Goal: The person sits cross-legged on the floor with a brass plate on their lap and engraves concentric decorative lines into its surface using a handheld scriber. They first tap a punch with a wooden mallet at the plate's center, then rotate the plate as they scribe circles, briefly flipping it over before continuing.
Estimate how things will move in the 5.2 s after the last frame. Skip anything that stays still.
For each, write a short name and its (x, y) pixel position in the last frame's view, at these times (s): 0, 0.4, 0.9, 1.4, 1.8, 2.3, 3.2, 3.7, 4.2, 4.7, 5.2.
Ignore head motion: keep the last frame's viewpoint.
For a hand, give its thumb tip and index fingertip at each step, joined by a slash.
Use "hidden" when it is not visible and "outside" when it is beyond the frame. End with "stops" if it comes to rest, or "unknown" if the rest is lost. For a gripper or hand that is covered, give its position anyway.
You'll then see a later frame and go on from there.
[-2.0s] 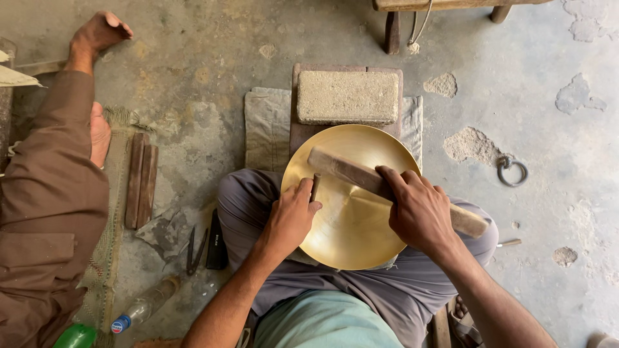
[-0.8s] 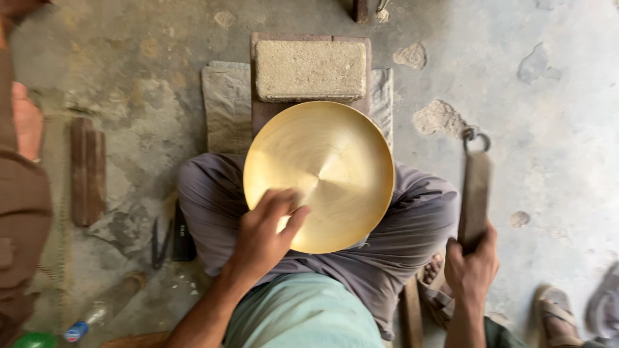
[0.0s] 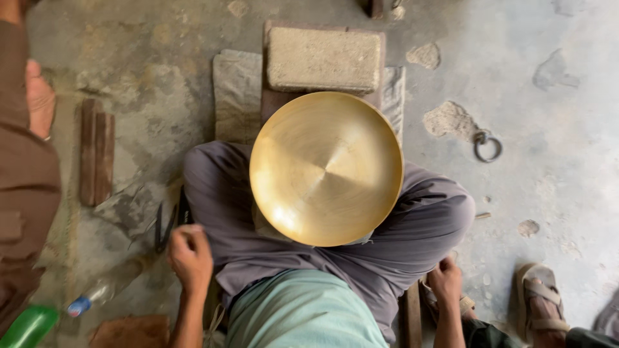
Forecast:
flat wooden mallet stick: (413, 314) (413, 314) (413, 314) (413, 314) (413, 314) (413, 314) (477, 265) (410, 182) (431, 197) (431, 226) (414, 200)
dark metal divider scriber: (163, 230) (163, 230) (164, 226) (246, 238) (325, 219) (290, 178) (319, 166) (322, 163) (328, 170) (323, 164) (326, 175)
left hand: (196, 216)/(197, 219) (200, 241)/(190, 233) (163, 234)/(152, 227) (236, 257)/(229, 243) (324, 234)/(330, 209) (309, 190)/(308, 174) (326, 177)/(323, 167) (327, 173)/(324, 163) (329, 177)/(330, 161) (329, 172)/(326, 163) (326, 179)/(332, 157)
right hand: (429, 250)/(427, 250) (389, 217)/(400, 208) (450, 248)/(472, 230) (364, 250)/(382, 226) (338, 227)/(334, 217) (451, 252)/(460, 252) (443, 259)/(494, 255) (400, 200)/(424, 164) (416, 216)/(442, 191) (412, 229)/(434, 220) (406, 198)/(415, 174)

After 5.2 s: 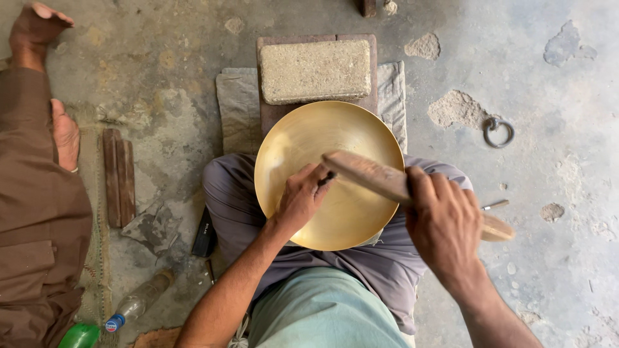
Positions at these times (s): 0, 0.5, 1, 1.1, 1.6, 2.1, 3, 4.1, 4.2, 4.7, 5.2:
flat wooden mallet stick: (416, 194) (361, 262) stops
dark metal divider scriber: (327, 178) (334, 164) (339, 166) (340, 171) (338, 177) (307, 199) (302, 206) (311, 185) (317, 192) (324, 138) (300, 148)
left hand: (331, 182)/(333, 159) (338, 172)/(337, 155) (328, 175)/(326, 166) (330, 183)/(327, 175) (329, 187)/(324, 185) (296, 222)/(295, 215) (288, 228)/(290, 228) (280, 194)/(292, 181) (287, 194)/(298, 185) (274, 186)/(258, 166) (275, 212)/(262, 192)
right hand: (410, 193)/(416, 168) (406, 189)/(424, 165) (364, 134)/(348, 160) (371, 136)/(349, 164) (373, 153)/(346, 170) (320, 173)/(325, 180) (308, 187)/(317, 187) (308, 198)/(325, 179) (310, 205)/(330, 188) (321, 148)/(340, 163) (299, 157)/(320, 167)

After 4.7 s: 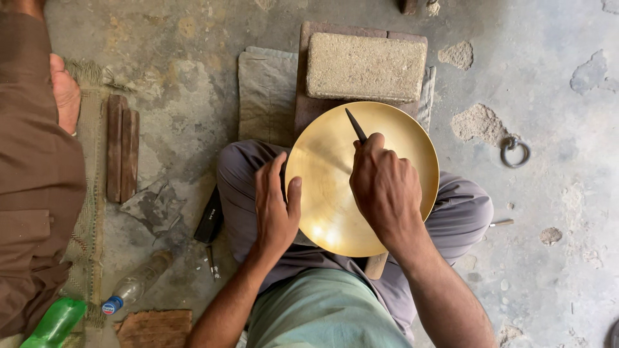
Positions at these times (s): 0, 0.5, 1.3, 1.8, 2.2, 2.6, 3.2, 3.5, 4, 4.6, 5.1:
dark metal divider scriber: (361, 135) (333, 142) (369, 141) (373, 139) (350, 132) (316, 159) (369, 138) (373, 137) (362, 123) (332, 151) (318, 152)
left hand: (298, 179)/(282, 155) (297, 206)/(285, 183) (365, 277)/(377, 255) (361, 272)/(364, 265) (312, 225)/(295, 200) (306, 208)/(295, 183) (355, 283)/(354, 260) (357, 291)/(359, 252) (306, 223)/(292, 201) (294, 173)/(290, 153) (295, 178)/(288, 153)
right hand: (356, 145)/(374, 164) (331, 152)/(352, 166) (365, 149)/(390, 164) (369, 150)/(393, 168) (347, 137)/(362, 157) (325, 175)/(335, 187) (367, 151)/(391, 164) (372, 150)/(396, 164) (357, 131)/(370, 150) (332, 165)/(349, 172) (321, 167)/(337, 178)

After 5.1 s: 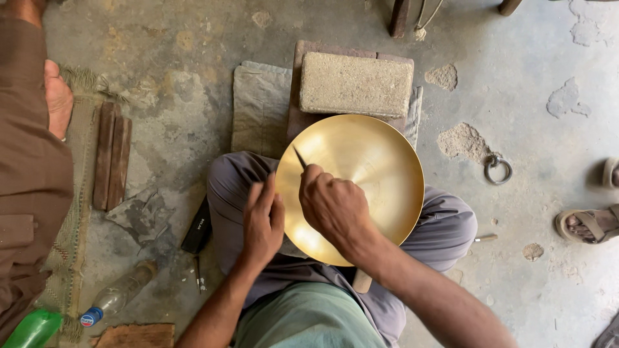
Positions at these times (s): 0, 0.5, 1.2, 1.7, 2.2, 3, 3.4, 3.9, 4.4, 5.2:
dark metal divider scriber: (305, 166) (336, 143) (336, 143) (311, 168) (306, 169) (305, 169) (348, 140) (318, 169) (315, 157) (304, 174)
left hand: (282, 191)/(275, 167) (284, 214)/(277, 192) (287, 218)/(278, 197) (283, 171)/(283, 151) (282, 202)/(279, 180) (282, 197)/(279, 180) (286, 218)/(279, 195) (285, 168)/(285, 151) (285, 187)/(279, 166) (284, 194)/(280, 173)
right hand: (308, 180)/(323, 192) (330, 152)/(347, 166) (333, 150)/(352, 164) (309, 178)/(330, 186) (304, 182)/(323, 196) (303, 183)/(322, 198) (344, 149)/(358, 168) (320, 181)/(333, 184) (314, 170)/(330, 185) (304, 187)/(324, 199)

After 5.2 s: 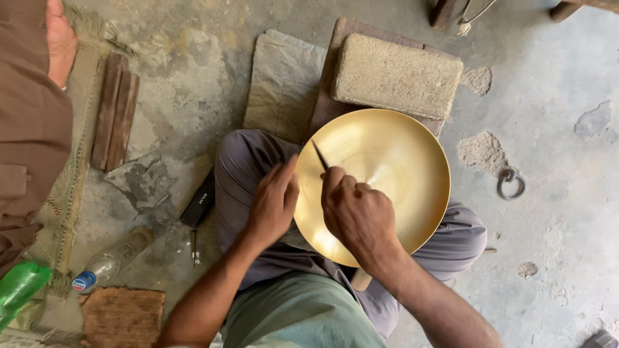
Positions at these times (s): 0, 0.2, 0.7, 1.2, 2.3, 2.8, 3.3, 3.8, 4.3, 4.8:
dark metal divider scriber: (325, 165) (351, 158) (329, 160) (341, 191) (371, 206) (332, 198) (319, 190) (317, 189) (318, 188) (327, 186)
left hand: (296, 181)/(295, 158) (302, 164)/(302, 140) (299, 194)/(293, 168) (317, 201)/(329, 175) (333, 217)/(350, 198) (312, 213)/(315, 198) (299, 205)/(306, 197) (288, 203)/(308, 188) (287, 201)/(309, 187) (304, 201)/(313, 192)
right hand: (323, 178)/(343, 194) (348, 170)/(363, 180) (327, 173)/(343, 193) (347, 200)/(364, 198) (394, 201)/(409, 212) (338, 183)/(371, 199) (320, 179)/(343, 193) (319, 177)/(337, 192) (319, 175)/(337, 192) (322, 173)/(336, 194)

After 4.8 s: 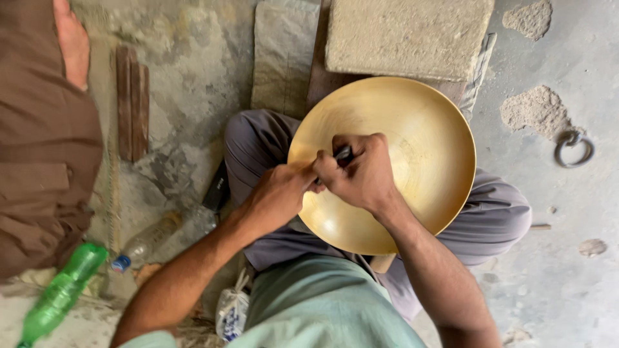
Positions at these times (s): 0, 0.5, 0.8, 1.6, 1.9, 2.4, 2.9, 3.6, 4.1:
dark metal divider scriber: (333, 165) (329, 179) (330, 182) (369, 168) (385, 149) (327, 136) (363, 111) (368, 111) (347, 128)
left hand: (312, 182)/(322, 172) (297, 197)/(316, 181) (294, 200)/(321, 175) (277, 155)/(279, 138) (289, 187)/(285, 168) (309, 167)/(301, 136) (313, 204)/(294, 175) (304, 195)/(295, 173) (299, 139)/(302, 115)
right hand: (322, 153)/(340, 175) (319, 166)/(343, 179) (319, 169)/(346, 181) (377, 180)/(383, 177) (377, 173)/(398, 185) (332, 158)/(348, 173) (355, 123)/(373, 140) (363, 120)/(384, 141) (345, 141)/(367, 157)

